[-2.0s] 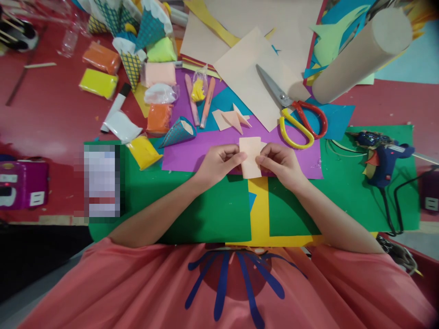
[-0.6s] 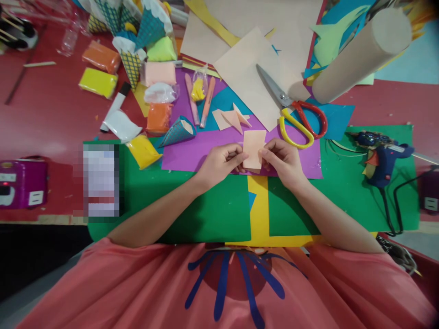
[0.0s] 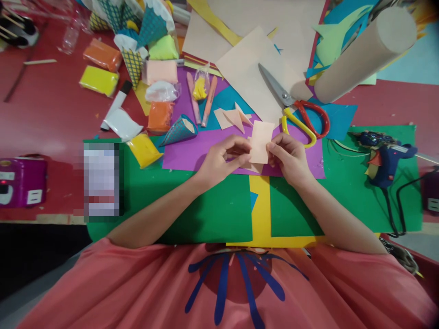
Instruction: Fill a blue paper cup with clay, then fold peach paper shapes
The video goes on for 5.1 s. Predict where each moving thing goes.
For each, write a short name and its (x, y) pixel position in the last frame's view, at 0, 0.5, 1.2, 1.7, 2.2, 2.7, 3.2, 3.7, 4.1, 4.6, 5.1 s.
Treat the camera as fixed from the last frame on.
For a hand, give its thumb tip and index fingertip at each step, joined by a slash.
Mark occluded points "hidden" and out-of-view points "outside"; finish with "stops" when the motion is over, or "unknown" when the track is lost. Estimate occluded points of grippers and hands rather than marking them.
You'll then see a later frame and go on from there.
small peach folding paper: (261, 142) (258, 144) (257, 147) (257, 145) (256, 145) (256, 149) (254, 148) (253, 142) (256, 141) (263, 142) (264, 151)
left hand: (255, 156)/(249, 149) (251, 156)/(255, 141) (252, 161)/(257, 135) (254, 158)/(257, 133) (252, 161)/(254, 123) (250, 156)/(246, 140) (251, 151)/(242, 132) (248, 147)/(244, 148) (250, 151)/(249, 146) (249, 155)/(259, 144) (250, 154)/(257, 152)
right hand: (265, 142)/(272, 150) (263, 144)/(270, 152) (262, 146)/(268, 153) (262, 146)/(268, 152) (258, 150)/(265, 160) (259, 150)/(269, 162) (268, 141)/(269, 154) (251, 147)/(252, 144) (251, 147)/(250, 144) (255, 145)/(253, 150) (256, 146)/(257, 147)

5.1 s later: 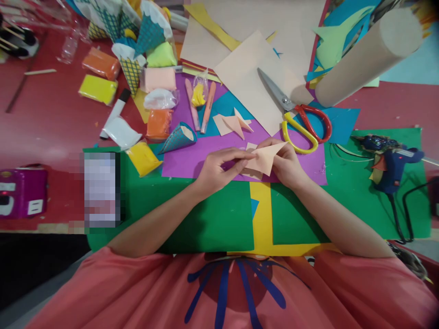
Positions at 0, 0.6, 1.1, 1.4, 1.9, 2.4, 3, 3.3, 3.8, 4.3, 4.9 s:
small peach folding paper: (264, 158) (255, 167) (255, 167) (252, 166) (257, 159) (254, 156) (254, 154) (254, 153) (253, 163) (250, 161) (246, 157)
left hand: (250, 162)/(257, 159) (253, 162)/(241, 166) (252, 158)/(243, 161) (249, 159)/(246, 159) (251, 162)/(254, 153) (250, 160)/(250, 148) (248, 155)/(250, 152) (251, 158)/(248, 157) (238, 158)/(249, 155) (238, 156)/(243, 152) (248, 161)/(247, 154)
right hand: (256, 153)/(257, 154) (251, 161)/(248, 167) (251, 164)/(250, 164) (251, 164)/(248, 165) (255, 158)/(257, 159) (255, 158)/(256, 163) (253, 155)/(257, 162) (251, 157)/(256, 163) (273, 146)/(251, 155) (250, 159)/(249, 154) (253, 156)/(251, 154)

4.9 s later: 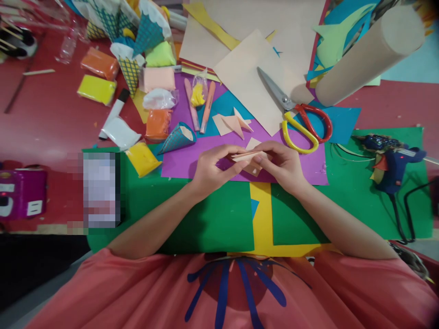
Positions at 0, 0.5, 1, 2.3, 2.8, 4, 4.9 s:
small peach folding paper: (246, 157) (247, 160) (245, 164) (247, 158) (247, 158) (253, 161) (260, 154)
left hand: (248, 161)/(247, 154) (249, 163)/(249, 158) (249, 166)/(250, 161) (246, 150)/(242, 154) (244, 148)/(241, 154) (252, 156)/(246, 167) (246, 155)/(250, 155)
right hand: (252, 156)/(251, 154) (253, 159)/(251, 159) (253, 164)/(249, 164) (251, 154)/(254, 157) (251, 153)/(255, 159) (249, 161)/(254, 165) (257, 154)/(258, 147)

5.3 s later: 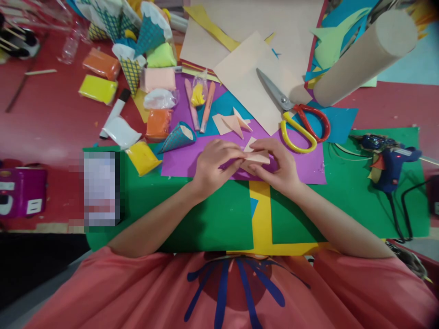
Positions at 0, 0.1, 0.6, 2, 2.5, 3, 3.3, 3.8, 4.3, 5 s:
small peach folding paper: (255, 158) (254, 156) (257, 155) (259, 167) (251, 150) (251, 151) (249, 149) (252, 154) (252, 151) (251, 159)
left hand: (245, 159)/(247, 157) (244, 157)/(245, 157) (247, 161)/(248, 160) (247, 170)/(254, 172) (242, 155)/(244, 155) (242, 156)/(246, 156) (240, 153)/(243, 154) (243, 159)/(244, 160) (245, 157)/(240, 152) (249, 155)/(241, 166)
right hand: (249, 165)/(250, 147) (252, 164)/(258, 136) (251, 160)/(252, 141) (256, 152)/(258, 158) (265, 145)/(261, 137) (255, 160)/(253, 159) (263, 154)/(262, 158) (254, 160)/(253, 158) (252, 157)/(260, 154) (254, 151)/(258, 156)

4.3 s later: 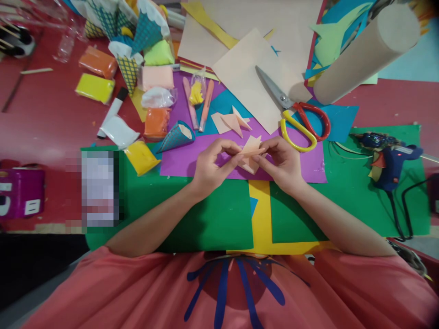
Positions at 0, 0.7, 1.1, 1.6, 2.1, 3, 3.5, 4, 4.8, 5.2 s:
left hand: (244, 156)/(239, 151) (248, 154)/(241, 165) (248, 155)/(240, 167) (246, 156)/(239, 168) (247, 160)/(236, 168) (253, 158)/(244, 157) (239, 154)/(238, 152) (247, 155)/(240, 152) (251, 159)/(243, 158) (248, 154)/(243, 159)
right hand: (251, 156)/(259, 153) (254, 150)/(258, 155) (246, 158)/(253, 163) (252, 151)/(258, 162) (251, 153)/(257, 162) (251, 159)/(252, 160) (262, 144)/(258, 148) (249, 155)/(257, 158) (244, 160)/(246, 163) (243, 160)/(252, 167)

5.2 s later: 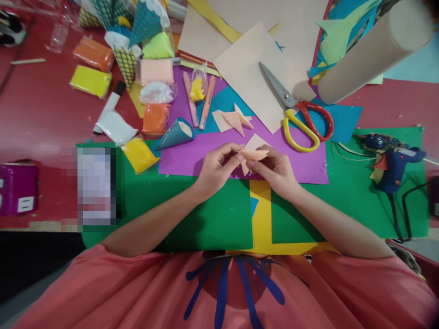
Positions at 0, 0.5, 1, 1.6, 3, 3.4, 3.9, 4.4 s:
left hand: (250, 154)/(245, 158) (246, 150)/(244, 156) (247, 153)/(240, 156) (243, 155)/(236, 161) (254, 159)/(247, 160) (253, 161)/(252, 158) (241, 152)/(244, 150) (247, 154)/(245, 153)
right hand: (245, 160)/(254, 167) (247, 158)/(254, 164) (248, 159)/(252, 162) (248, 160)/(249, 163) (251, 155)/(255, 160) (253, 155)/(258, 161) (250, 156)/(253, 166) (252, 153)/(256, 164)

